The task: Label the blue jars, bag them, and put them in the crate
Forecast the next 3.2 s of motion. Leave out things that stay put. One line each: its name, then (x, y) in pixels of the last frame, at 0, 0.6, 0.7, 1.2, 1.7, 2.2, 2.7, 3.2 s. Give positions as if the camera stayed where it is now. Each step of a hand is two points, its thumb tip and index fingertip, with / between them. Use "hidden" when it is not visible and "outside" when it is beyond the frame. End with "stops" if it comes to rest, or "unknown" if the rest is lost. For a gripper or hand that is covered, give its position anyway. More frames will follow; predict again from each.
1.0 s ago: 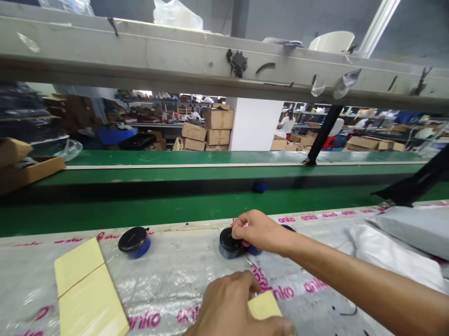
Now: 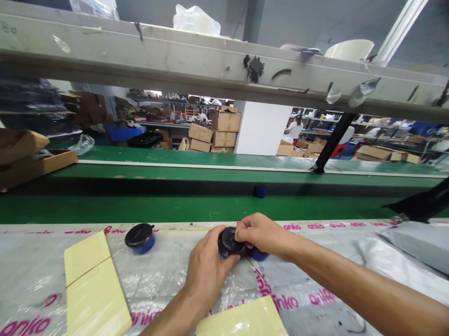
blue jar with black lid: (260, 191) (260, 191) (260, 191) (260, 191) (260, 191) (260, 191) (260, 191) (246, 189)
right hand: (240, 240)/(243, 241) (240, 242)/(242, 243) (240, 242)/(243, 243) (241, 243)/(243, 245) (242, 242)/(241, 243) (234, 239)/(241, 240) (230, 234)/(238, 231) (250, 181)/(254, 178)

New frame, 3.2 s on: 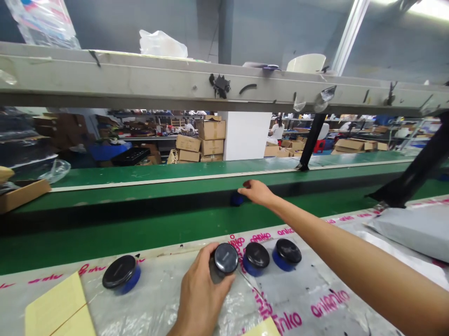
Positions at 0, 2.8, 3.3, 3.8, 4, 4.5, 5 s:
blue jar with black lid: (224, 259) (238, 252) stops
blue jar with black lid: (237, 198) (312, 244) stops
small clear plastic bag: hidden hidden hidden hidden hidden (421, 259) (448, 265)
right hand: (238, 190)/(243, 187) (399, 236)/(384, 240) (419, 269)/(407, 274) (420, 266)/(422, 272) (431, 266)/(422, 263) (426, 274)/(428, 278) outside

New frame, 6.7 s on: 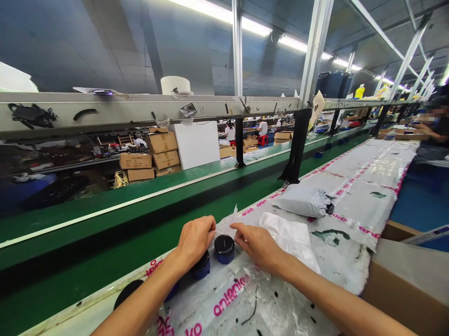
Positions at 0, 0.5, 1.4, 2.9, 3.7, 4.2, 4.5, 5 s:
blue jar with black lid: (224, 248) (224, 248) (228, 245) (238, 226) stops
small clear plastic bag: (227, 227) (225, 235) (228, 233) (239, 223) (235, 222) stops
left hand: (211, 231)/(214, 232) (208, 250)/(212, 251) (216, 252)/(220, 253) (226, 219)/(227, 216) (256, 240)/(259, 245) (262, 248)/(265, 245) (267, 246)/(270, 233) (269, 249)/(274, 253)
right hand: (238, 237)/(230, 230) (242, 252)/(237, 255) (243, 256)/(240, 259) (258, 216)/(251, 212) (287, 257)/(285, 249) (280, 242)/(276, 246) (277, 241)/(278, 244) (284, 231)/(288, 237)

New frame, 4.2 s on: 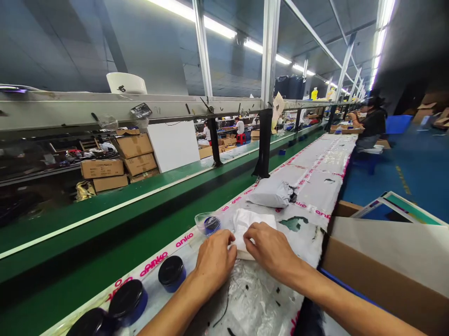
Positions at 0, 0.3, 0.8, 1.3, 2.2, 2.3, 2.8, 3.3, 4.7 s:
small clear plastic bag: hidden (250, 227) (248, 231) (228, 238) (183, 256) (176, 253) (164, 239) (169, 243) (171, 263)
left hand: (232, 247)/(235, 243) (236, 244)/(239, 231) (238, 247)/(244, 250) (239, 247)/(243, 250) (175, 249)/(170, 251) (161, 252)/(160, 251) (143, 254)/(155, 243) (151, 260)/(162, 253) (156, 294)/(161, 298)
right hand: (248, 238)/(245, 243) (245, 238)/(246, 241) (247, 229)/(252, 233) unknown

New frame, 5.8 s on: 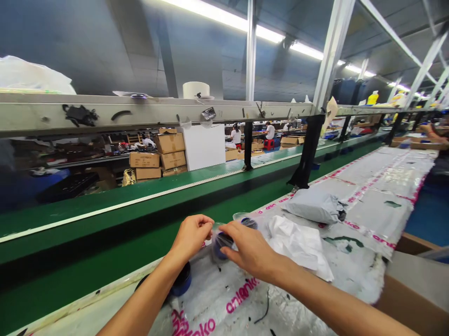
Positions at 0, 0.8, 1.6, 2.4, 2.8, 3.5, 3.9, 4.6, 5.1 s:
small clear plastic bag: hidden hidden (301, 243) (342, 207) (304, 242) (197, 266) (179, 263) (179, 236) (183, 248)
left hand: (210, 227)/(214, 227) (259, 244)/(262, 251) (290, 255)/(290, 250) (292, 263)/(292, 260) (285, 250)/(283, 245) (201, 248)/(196, 264) (184, 257)/(183, 267) (156, 251)/(159, 242) (159, 268)/(166, 266)
right hand: (225, 246)/(219, 233) (292, 264)/(289, 257) (297, 243)/(301, 251) (357, 206)/(355, 209) (305, 227)/(305, 234) (196, 271)/(207, 272) (179, 274)/(189, 262) (193, 242)/(190, 237) (197, 258)/(194, 262)

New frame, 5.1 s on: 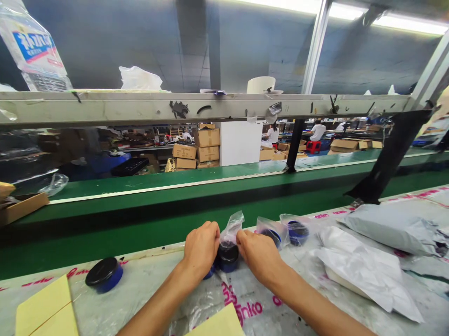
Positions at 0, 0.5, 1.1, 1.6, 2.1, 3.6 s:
blue jar with black lid: (227, 256) (227, 256) (228, 254) (228, 251) (230, 237) (254, 240)
small clear plastic bag: (232, 229) (232, 245) (232, 248) (229, 248) (231, 234) (256, 236)
left hand: (212, 239)/(218, 240) (212, 250)/(217, 252) (214, 259)/(217, 265) (217, 263)/(221, 267) (218, 231)/(219, 239) (257, 249)/(255, 241)
right hand: (244, 241)/(241, 244) (246, 253)/(243, 256) (247, 264)/(247, 267) (243, 264)/(242, 266) (247, 227)/(245, 231) (257, 229)/(251, 231)

